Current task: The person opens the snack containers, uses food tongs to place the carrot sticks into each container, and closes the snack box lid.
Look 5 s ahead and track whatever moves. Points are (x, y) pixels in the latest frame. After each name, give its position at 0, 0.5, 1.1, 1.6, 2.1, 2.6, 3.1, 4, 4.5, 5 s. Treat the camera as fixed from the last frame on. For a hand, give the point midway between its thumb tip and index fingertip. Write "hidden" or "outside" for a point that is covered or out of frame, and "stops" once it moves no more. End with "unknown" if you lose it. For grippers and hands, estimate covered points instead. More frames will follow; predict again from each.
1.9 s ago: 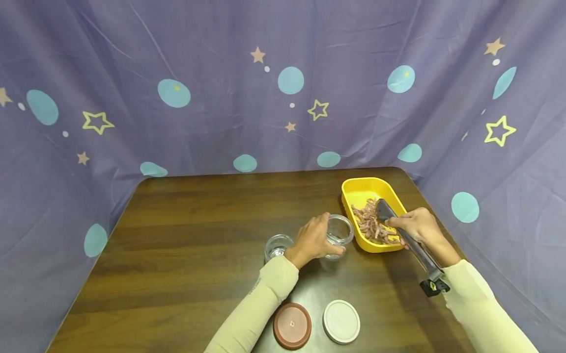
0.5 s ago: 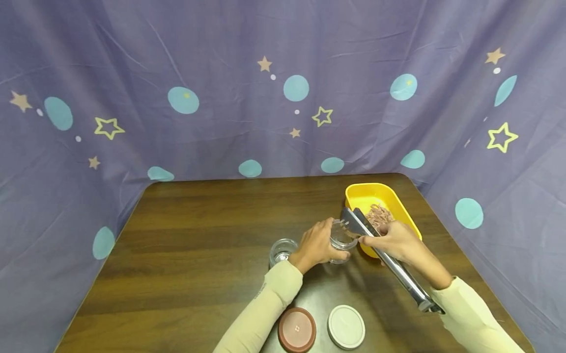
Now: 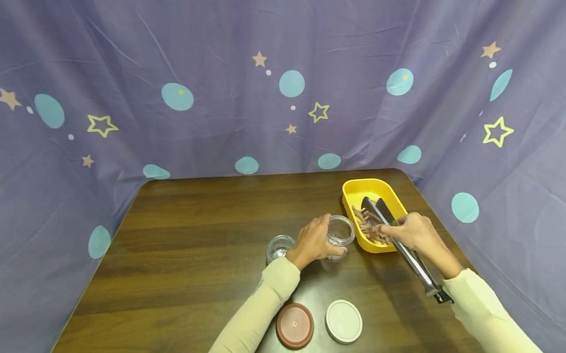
metal food tongs with black tips: (402, 247) (414, 243) (406, 244) (403, 246) (405, 250) (403, 249) (404, 248) (404, 247) (412, 244) (421, 239)
right hand: (385, 231) (395, 226) (389, 229) (385, 233) (384, 233) (386, 236) (388, 233) (379, 241) (386, 235) (394, 228)

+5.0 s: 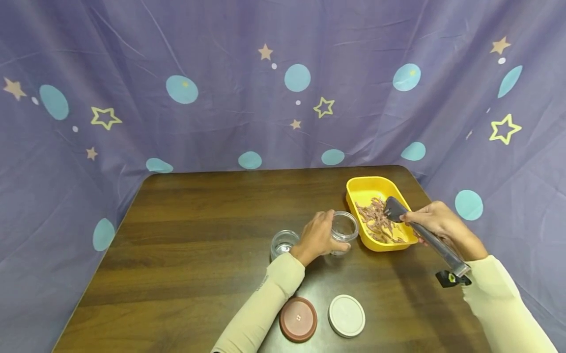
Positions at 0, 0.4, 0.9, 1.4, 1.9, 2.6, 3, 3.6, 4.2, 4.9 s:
metal food tongs with black tips: (425, 236) (401, 239) (400, 238) (387, 244) (391, 246) (421, 236) (419, 235) (412, 237) (404, 242) (415, 237)
small bunch of carrot sticks: (386, 212) (360, 215) (355, 212) (342, 224) (344, 231) stops
right hand: (399, 224) (372, 226) (369, 226) (359, 232) (367, 230) (403, 220) (404, 218) (396, 221) (385, 226) (391, 226)

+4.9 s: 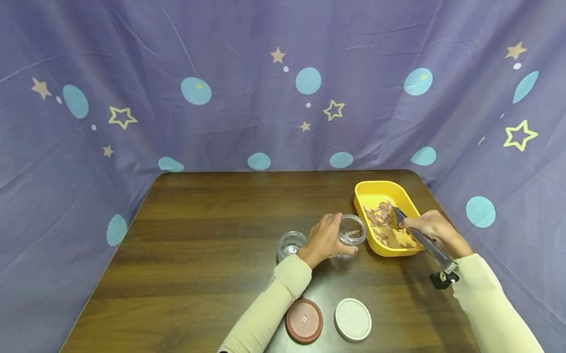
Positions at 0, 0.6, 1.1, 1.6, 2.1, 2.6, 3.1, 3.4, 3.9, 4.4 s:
metal food tongs with black tips: (424, 242) (430, 233) (407, 243) (397, 249) (401, 248) (409, 245) (419, 243) (411, 242) (401, 247) (396, 245)
bunch of carrot sticks: (394, 218) (388, 205) (356, 212) (351, 228) (351, 234) hidden hidden hidden hidden hidden
right hand: (400, 230) (403, 222) (375, 231) (376, 233) (376, 235) (389, 230) (403, 227) (396, 226) (380, 230) (372, 226)

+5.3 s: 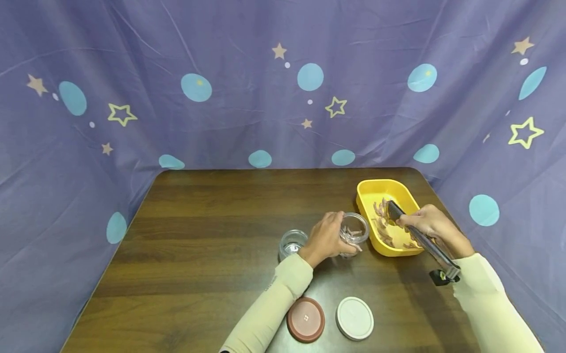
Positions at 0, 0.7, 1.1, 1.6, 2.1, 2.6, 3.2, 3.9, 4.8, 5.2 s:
metal food tongs with black tips: (423, 240) (420, 239) (413, 247) (413, 254) (403, 252) (401, 253) (395, 257) (387, 254) (357, 251) (371, 247)
bunch of carrot sticks: (386, 210) (368, 205) (357, 212) (354, 225) (352, 228) hidden hidden hidden hidden hidden
left hand: (344, 233) (344, 232) (344, 232) (344, 232) (345, 231) (346, 232) (345, 232) (331, 236) (298, 235) (290, 242)
right hand: (400, 227) (388, 227) (381, 235) (384, 235) (381, 233) (378, 235) (372, 239) (366, 238) (334, 235) (351, 229)

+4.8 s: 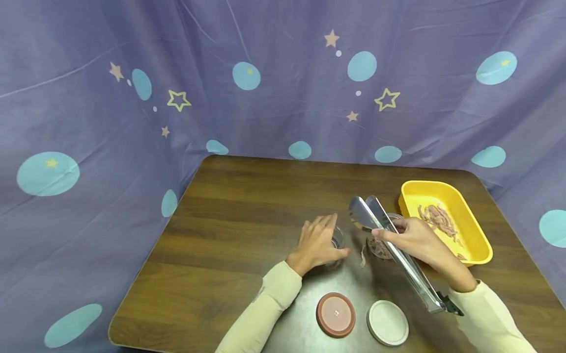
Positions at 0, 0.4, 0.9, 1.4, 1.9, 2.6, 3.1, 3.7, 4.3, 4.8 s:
metal food tongs with black tips: (400, 254) (416, 252) (474, 235) (459, 239) (451, 238) (456, 240) (463, 245) (468, 246) (480, 242) (477, 239)
bunch of carrot sticks: hidden hidden hidden hidden hidden hidden hidden (440, 216) (444, 208) (437, 205)
left hand: (335, 231) (327, 236) (328, 238) (327, 239) (326, 239) (326, 240) (326, 240) (326, 240) (326, 239) (321, 239)
right hand: (376, 235) (395, 230) (465, 224) (444, 230) (434, 225) (438, 235) (445, 238) (453, 240) (458, 230) (456, 228)

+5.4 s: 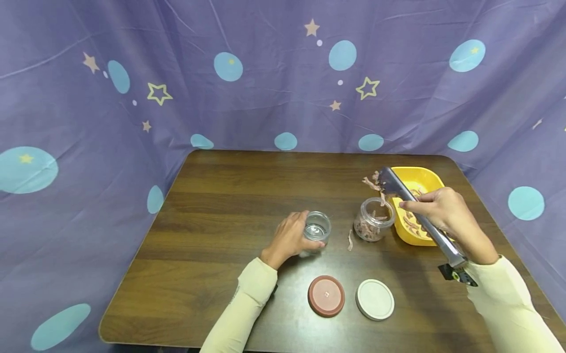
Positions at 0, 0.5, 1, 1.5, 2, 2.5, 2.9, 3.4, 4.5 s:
metal food tongs with black tips: (421, 217) (381, 225) (364, 233) (362, 236) (361, 240) (372, 241) (400, 233) (441, 224) (447, 240)
bunch of carrot sticks: (377, 187) (332, 199) (315, 210) (314, 214) (315, 227) stops
right hand: (400, 210) (357, 219) (340, 226) (340, 230) (342, 236) (355, 233) (385, 224) (428, 220) (435, 233)

